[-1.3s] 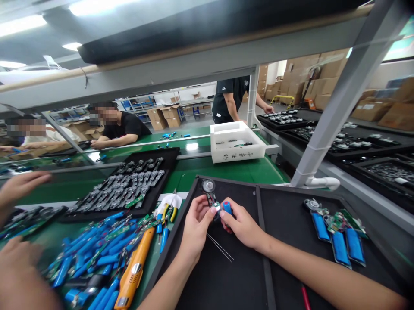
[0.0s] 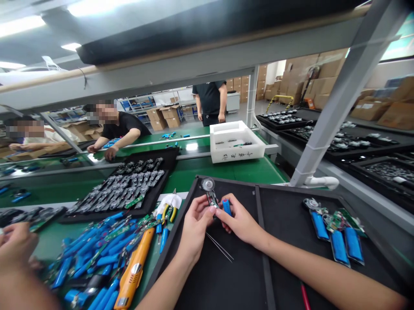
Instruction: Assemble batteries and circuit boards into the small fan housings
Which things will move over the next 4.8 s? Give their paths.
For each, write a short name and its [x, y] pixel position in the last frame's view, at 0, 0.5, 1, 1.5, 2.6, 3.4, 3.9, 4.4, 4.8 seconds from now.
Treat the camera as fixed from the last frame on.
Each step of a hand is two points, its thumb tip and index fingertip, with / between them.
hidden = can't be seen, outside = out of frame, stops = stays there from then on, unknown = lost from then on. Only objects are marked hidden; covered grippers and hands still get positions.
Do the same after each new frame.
left hand: [214, 206]/[210, 196] [213, 207]/[213, 200] [218, 208]/[220, 208] [217, 207]/[220, 201] [214, 207]/[216, 202] stops
right hand: [216, 210]/[221, 208] [214, 217]/[217, 209] [216, 216]/[219, 212] [221, 211]/[218, 216] [218, 217]/[216, 218] stops

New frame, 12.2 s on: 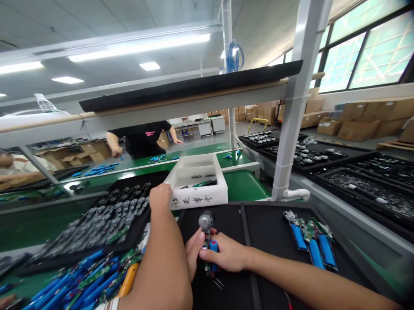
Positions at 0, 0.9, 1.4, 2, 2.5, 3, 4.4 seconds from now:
black fan housing with circuit board and blue battery: [208, 241] [206, 242] [206, 242] [204, 235] [199, 233] [203, 238] [200, 237]
left hand: [172, 191]/[169, 193] [160, 198]/[160, 203] [161, 194]/[162, 199] [182, 218]/[179, 211] [190, 227]/[195, 227] [195, 229]/[200, 232] [190, 229]/[198, 234]
right hand: [201, 256]/[203, 258] [200, 259]/[209, 258] [200, 260]/[211, 260] [201, 248]/[207, 258] [201, 241]/[205, 251] [205, 251]/[209, 255] [202, 248]/[203, 255]

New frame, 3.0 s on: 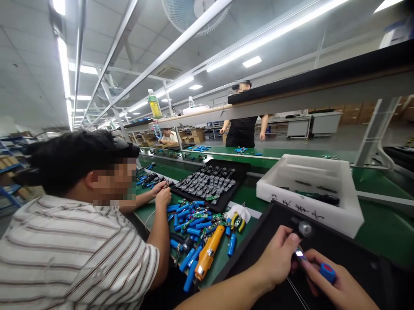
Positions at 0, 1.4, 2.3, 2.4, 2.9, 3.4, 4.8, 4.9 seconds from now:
black fan housing with circuit board and blue battery: [303, 251] [302, 248] [299, 242] stops
left hand: [299, 235]/[299, 242] [292, 231]/[298, 242] stops
right hand: [302, 266]/[302, 273] [303, 260]/[298, 268] stops

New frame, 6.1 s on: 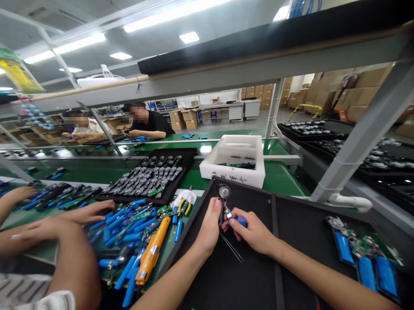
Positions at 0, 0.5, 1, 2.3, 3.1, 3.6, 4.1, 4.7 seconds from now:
black fan housing with circuit board and blue battery: [225, 209] [222, 205] [223, 207] [216, 207] [226, 211] [225, 210] [225, 210] [223, 207]
left hand: [219, 200]/[225, 209] [215, 198]/[221, 204] [217, 199]/[223, 205] [210, 197]/[215, 201] [221, 200]/[226, 206] [220, 200]/[226, 207] [220, 201]/[223, 205] [228, 208]/[217, 201]
right hand: [229, 220]/[228, 228] [230, 216]/[231, 224] [230, 216]/[231, 225] [224, 227]/[222, 228] [230, 222]/[234, 228] [229, 222]/[230, 227] [230, 220]/[228, 225] [232, 218]/[233, 223]

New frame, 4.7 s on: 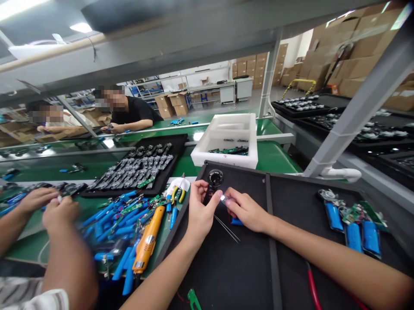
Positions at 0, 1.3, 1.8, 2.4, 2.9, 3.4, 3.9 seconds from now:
black fan housing with circuit board and blue battery: [215, 191] [221, 198] [223, 197] [223, 197] [224, 194] [222, 207] [216, 221]
left hand: [221, 192]/[209, 186] [228, 198]/[217, 196] [222, 197]/[217, 199] [224, 198]/[217, 198] [226, 197]/[222, 196] [186, 208]/[187, 196] [197, 177]/[202, 175]
right hand: [226, 202]/[227, 206] [225, 203]/[226, 205] [226, 204]/[227, 203] [228, 206]/[223, 200] [227, 200]/[223, 197] [221, 207]/[228, 213] [215, 229]/[220, 229]

